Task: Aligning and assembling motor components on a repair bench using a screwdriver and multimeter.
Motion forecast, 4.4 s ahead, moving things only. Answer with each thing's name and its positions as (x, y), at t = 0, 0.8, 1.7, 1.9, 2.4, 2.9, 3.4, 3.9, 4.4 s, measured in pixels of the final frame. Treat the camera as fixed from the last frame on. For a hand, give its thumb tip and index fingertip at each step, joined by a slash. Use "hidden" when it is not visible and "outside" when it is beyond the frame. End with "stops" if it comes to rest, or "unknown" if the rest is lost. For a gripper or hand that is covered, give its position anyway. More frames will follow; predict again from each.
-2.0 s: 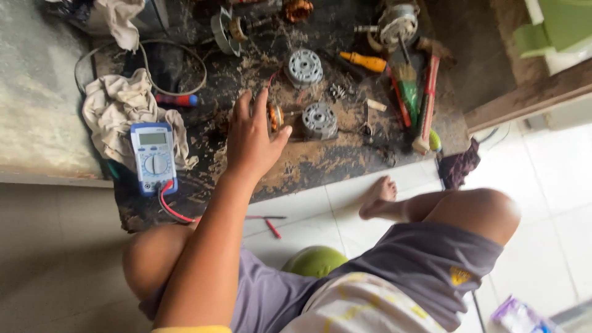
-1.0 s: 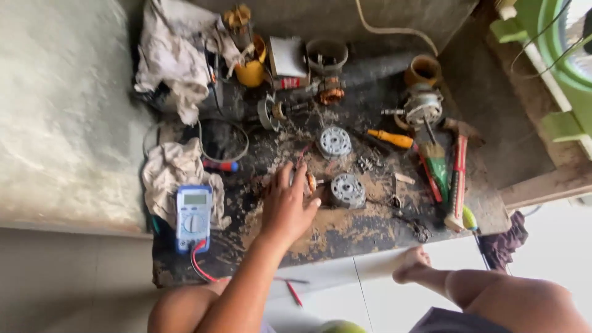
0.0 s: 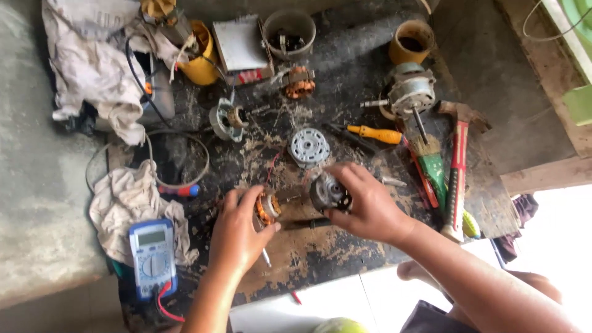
motor body with copper-wound stator and shaft: (261, 208) (262, 208) (252, 216) (255, 215) (254, 217) (256, 216) (255, 217) (255, 219) (260, 223)
silver vented motor end cap: (329, 192) (311, 201) (290, 201) (291, 200) (293, 203) (290, 208) (282, 212) (276, 215) (281, 220)
left hand: (275, 224)/(260, 186) (275, 229)/(260, 190) (260, 240)/(231, 186) (263, 241)/(238, 198) (263, 244)/(240, 201) (263, 247)/(242, 200) (260, 244)/(240, 197) (259, 244)/(240, 197) (266, 249)/(252, 197)
right hand: (328, 212)/(324, 170) (321, 206)/(308, 173) (297, 221)/(288, 175) (299, 219)/(288, 174) (303, 223)/(291, 179) (302, 226)/(286, 183) (296, 230)/(279, 188) (289, 232)/(270, 193) (293, 233)/(271, 197)

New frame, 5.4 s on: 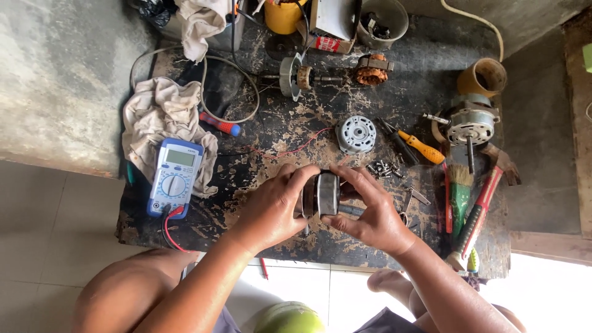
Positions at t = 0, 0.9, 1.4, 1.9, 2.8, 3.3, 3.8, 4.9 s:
motor body with copper-wound stator and shaft: (306, 195) (314, 191) (322, 196) (327, 200) (326, 199) (320, 194) (319, 193) (314, 196)
silver vented motor end cap: (327, 194) (337, 192) (346, 199) (351, 201) (351, 200) (343, 196) (340, 194) (332, 197)
left hand: (304, 219)/(319, 166) (316, 221)/(322, 171) (326, 223)/(332, 161) (317, 224)/(336, 177) (329, 224)/(334, 175) (325, 224)/(330, 166) (322, 218)/(326, 165) (316, 221)/(317, 168)
right hand: (324, 221)/(334, 162) (329, 223)/(350, 159) (331, 230)/(353, 174) (334, 231)/(339, 174) (337, 222)/(339, 181) (331, 214)/(331, 175) (328, 213)/(329, 174) (322, 223)/(339, 173)

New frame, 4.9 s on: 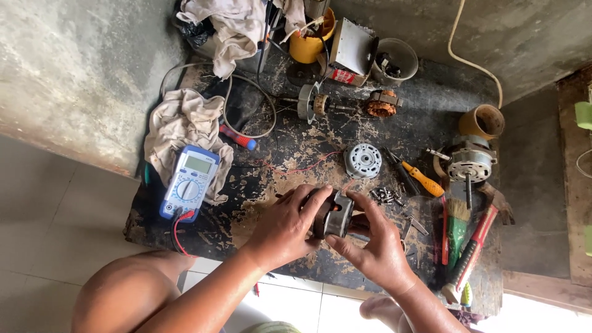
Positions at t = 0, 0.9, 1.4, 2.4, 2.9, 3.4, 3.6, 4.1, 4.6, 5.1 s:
silver vented motor end cap: (339, 216) (339, 219) (336, 217) (339, 215) (338, 213) (335, 209) (336, 209) (337, 208) (343, 211) (337, 200)
left hand: (320, 238)/(327, 187) (324, 239)/(328, 191) (320, 240)/(326, 190) (326, 240)/(327, 186) (324, 238)/(326, 186) (322, 235)/(322, 185) (324, 235)/(323, 185) (316, 233)/(326, 182) (321, 246)/(315, 183) (330, 238)/(328, 192)
right hand: (329, 240)/(347, 194) (330, 240)/(344, 197) (326, 241)/(342, 194) (329, 237)/(347, 192) (327, 235)/(344, 192) (327, 230)/(340, 190) (326, 234)/(341, 190) (324, 232)/(341, 185) (338, 231)/(345, 185) (337, 247)/(339, 198)

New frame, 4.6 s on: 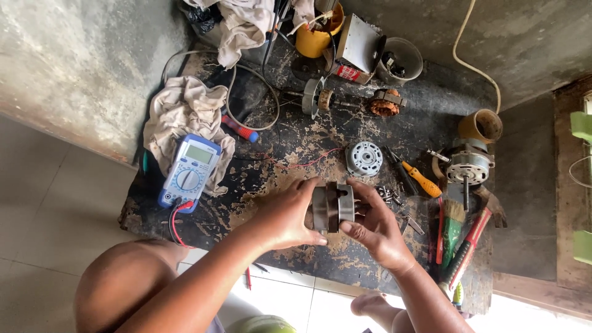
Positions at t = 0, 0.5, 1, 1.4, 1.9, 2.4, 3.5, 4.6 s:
motor body with copper-wound stator and shaft: (323, 207) (323, 200) (333, 192) (325, 195) (312, 191) (299, 169) (303, 208) (296, 211)
silver vented motor end cap: (345, 206) (341, 195) (339, 176) (329, 186) (315, 186) (299, 160) (305, 195) (316, 223)
dark metal rod: hidden (354, 231) (354, 231) (354, 231) (339, 227) (393, 210) (342, 241) (372, 233)
left hand: (321, 241)/(318, 177) (334, 232)/(332, 187) (316, 177)/(332, 154) (323, 166)/(316, 156) (313, 168)/(313, 173) (287, 155)/(292, 151) (287, 194)/(308, 191) (309, 243)/(300, 184)
right hand: (339, 226)/(347, 181) (340, 241)/(342, 193) (348, 214)/(338, 213) (352, 210)/(345, 212) (346, 225)/(351, 207) (381, 219)/(384, 211) (356, 271)/(361, 249) (390, 257)/(388, 260)

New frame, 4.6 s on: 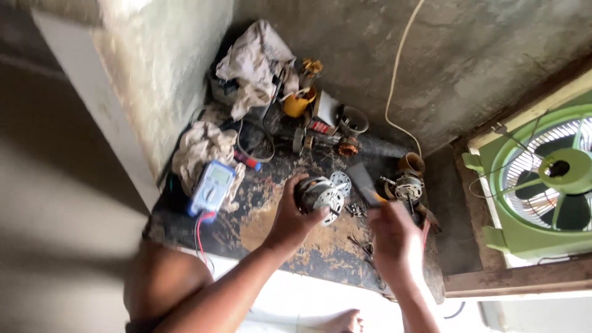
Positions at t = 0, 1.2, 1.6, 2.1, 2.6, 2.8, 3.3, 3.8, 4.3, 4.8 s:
motor body with copper-wound stator and shaft: (313, 195) (312, 193) (281, 182) (284, 184) (291, 181) (300, 188) (324, 200) (332, 188) stops
silver vented motor end cap: (327, 202) (319, 202) (298, 188) (302, 192) (308, 191) (315, 195) (332, 203) (339, 190) (346, 189) (345, 188)
dark metal rod: (366, 187) (338, 237) (311, 261) (304, 257) (328, 240) (331, 233) hidden hidden hidden hidden
left hand: (325, 211)/(312, 180) (298, 188)/(321, 190) (276, 165)/(318, 175) (279, 166)/(319, 177) (279, 177)/(298, 170) (296, 183)/(291, 169) (325, 196)/(321, 183) (318, 178)/(323, 173) (328, 180)/(319, 162) (328, 181)/(324, 163)
right hand: (375, 213)/(374, 218) (336, 256)/(337, 268) (318, 282)/(320, 291) (309, 274)/(316, 285) (329, 254)/(335, 262) (330, 244)/(341, 240) (325, 221)/(337, 181) (334, 202)/(343, 172) (344, 201)/(344, 175) (344, 202)/(341, 175)

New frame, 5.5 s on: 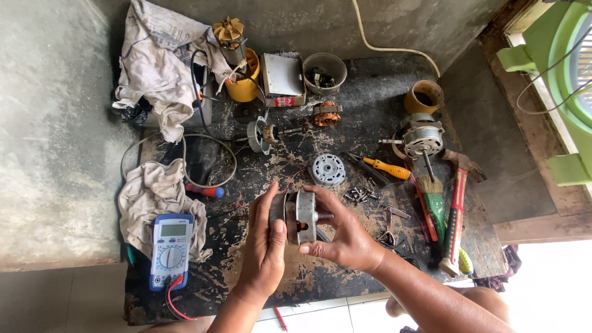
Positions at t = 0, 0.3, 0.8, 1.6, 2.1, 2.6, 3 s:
motor body with copper-wound stator and shaft: (286, 217) (291, 217) (288, 218) (289, 210) (297, 210) (295, 227) (284, 227)
silver vented motor end cap: (306, 217) (311, 216) (310, 219) (310, 219) (316, 217) (304, 228) (295, 230)
left hand: (277, 223)/(275, 185) (287, 227)/(277, 185) (284, 226)/(277, 185) (284, 224)/(280, 188) (323, 239)/(288, 195) (297, 247)/(274, 207) (297, 234)/(270, 194)
right hand: (302, 250)/(303, 190) (301, 251)/(306, 186) (300, 257)/(304, 190) (293, 249)/(311, 192) (296, 240)/(316, 190) (306, 237)/(304, 205) (279, 263)/(280, 212)

